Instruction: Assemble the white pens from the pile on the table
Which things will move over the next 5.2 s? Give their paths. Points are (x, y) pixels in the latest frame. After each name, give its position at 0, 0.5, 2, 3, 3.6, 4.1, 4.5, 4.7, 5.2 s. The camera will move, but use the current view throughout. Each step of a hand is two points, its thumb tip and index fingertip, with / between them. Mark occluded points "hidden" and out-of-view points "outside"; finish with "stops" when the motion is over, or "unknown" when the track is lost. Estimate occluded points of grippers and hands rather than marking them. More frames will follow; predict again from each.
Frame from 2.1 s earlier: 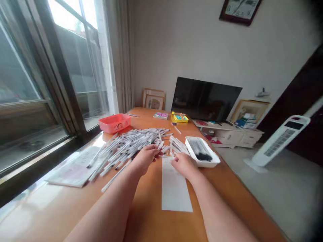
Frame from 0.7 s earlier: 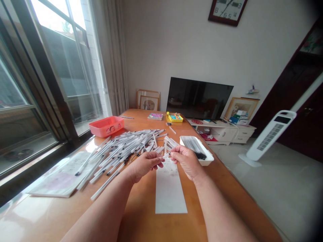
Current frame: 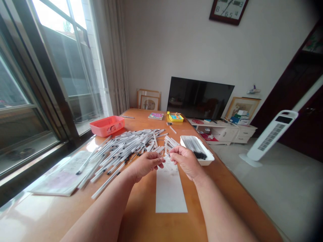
right hand: (171, 154)/(170, 154) (169, 153)/(172, 159) (171, 150)/(174, 162) (172, 150)/(175, 159) (173, 149)/(175, 158) (172, 151)/(174, 159) (173, 151)/(173, 159) (173, 150)/(174, 159) (170, 149)/(170, 159)

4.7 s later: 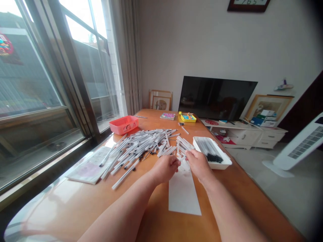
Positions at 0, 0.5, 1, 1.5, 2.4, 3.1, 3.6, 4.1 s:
white pen barrel: (177, 159) (179, 156) (182, 156) (188, 152) stops
left hand: (181, 164)/(179, 169) (181, 161)/(178, 167) (158, 143)/(157, 143) (153, 151)/(155, 151) (167, 158)/(169, 157) (154, 154)/(157, 153) (154, 153)/(156, 154) (159, 148)/(159, 150)
right hand: (186, 151)/(187, 160) (184, 149)/(183, 159) (194, 144)/(191, 150) (200, 142)/(196, 149) stops

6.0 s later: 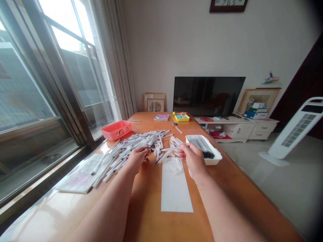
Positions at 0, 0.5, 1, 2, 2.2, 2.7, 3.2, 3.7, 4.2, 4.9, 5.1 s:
white pen barrel: (171, 149) (172, 149) (172, 150) (171, 150) (168, 148) (166, 148) (162, 153) (160, 153) (160, 154) (162, 155) (160, 153)
left hand: (150, 149)/(150, 148) (148, 153)/(152, 154) (149, 155)/(152, 156) unknown
right hand: (182, 144)/(181, 146) (183, 144)/(182, 147) (183, 144)/(182, 148) (182, 144)/(181, 147) (180, 144)/(178, 146) (178, 145)/(176, 146) (168, 155)/(167, 155) (166, 159)/(163, 158) stops

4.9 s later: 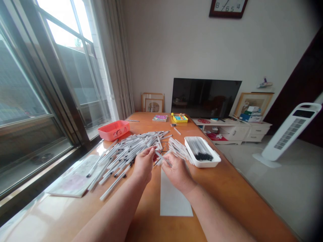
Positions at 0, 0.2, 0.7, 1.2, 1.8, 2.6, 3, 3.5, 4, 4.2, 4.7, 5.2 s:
white pen barrel: (161, 157) (160, 155) (170, 146) (200, 146) (199, 148) hidden hidden hidden hidden hidden hidden hidden
small black pen tip: (154, 151) (153, 149) (159, 140) hidden hidden hidden hidden hidden hidden hidden hidden hidden
thin pen refill: hidden hidden hidden hidden hidden hidden hidden hidden hidden (171, 151) (179, 149) (184, 147)
left hand: (157, 148)/(157, 147) (154, 147)/(154, 146) (150, 144)/(146, 140) (146, 144)/(142, 142) (143, 145)/(140, 143) (137, 145)/(136, 143) (145, 156)/(147, 156) (156, 158)/(153, 160) (150, 156)/(149, 159) (157, 154)/(157, 156) (163, 157)/(162, 157) (159, 158)/(159, 160)
right hand: (165, 162)/(162, 160) (165, 161)/(163, 159) (179, 150)/(178, 153) (205, 146)/(205, 149) (202, 148)/(204, 151) (197, 145)/(198, 147) (179, 151)/(180, 154) (178, 151)/(179, 154) (178, 151)/(178, 155) (176, 150)/(174, 152) (188, 143)/(185, 146) (194, 142)/(190, 145)

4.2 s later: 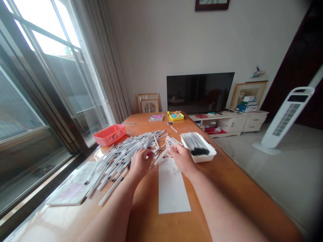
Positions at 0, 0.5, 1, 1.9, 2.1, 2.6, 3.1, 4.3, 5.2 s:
thin pen refill: (166, 150) (173, 147) (178, 144) (181, 143) (181, 145) (170, 148) (170, 149) (165, 154) (163, 159)
white pen barrel: hidden hidden hidden hidden hidden (156, 156) (159, 156) (152, 152) (147, 148)
left hand: (152, 155)/(153, 156) (159, 157)/(158, 157) (155, 158)/(156, 159) (156, 155)/(157, 156) (156, 156)/(158, 156) (160, 157)/(161, 158) (162, 157)/(163, 161) (156, 153)/(157, 154) (151, 151)/(152, 153)
right hand: (170, 148)/(169, 150) (181, 140)/(179, 144) (187, 139)/(184, 142) (192, 137)/(190, 139) (191, 138)/(193, 136) (177, 145)/(173, 144) (175, 144)/(174, 146) (169, 152)/(166, 150) (168, 159)/(165, 158)

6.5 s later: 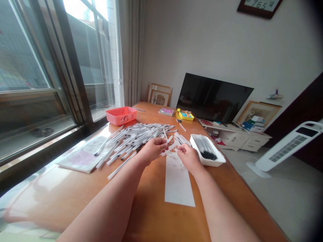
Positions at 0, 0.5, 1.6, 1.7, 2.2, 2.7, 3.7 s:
thin pen refill: (176, 150) (181, 147) (180, 148) (180, 148) (181, 150) (181, 150) (184, 151)
white pen barrel: (169, 141) (173, 146) (174, 149) (174, 149) (174, 150) stops
left hand: (170, 145)/(169, 148) (178, 152)/(176, 155) (178, 154)/(177, 157) (178, 155)/(177, 157) (178, 157)/(178, 160) stops
right hand: (179, 151)/(178, 150) (187, 144)/(185, 141) (185, 147)/(182, 145) (185, 148)/(183, 145) (185, 148)/(186, 153) (187, 146)/(186, 153) (188, 144)/(189, 156)

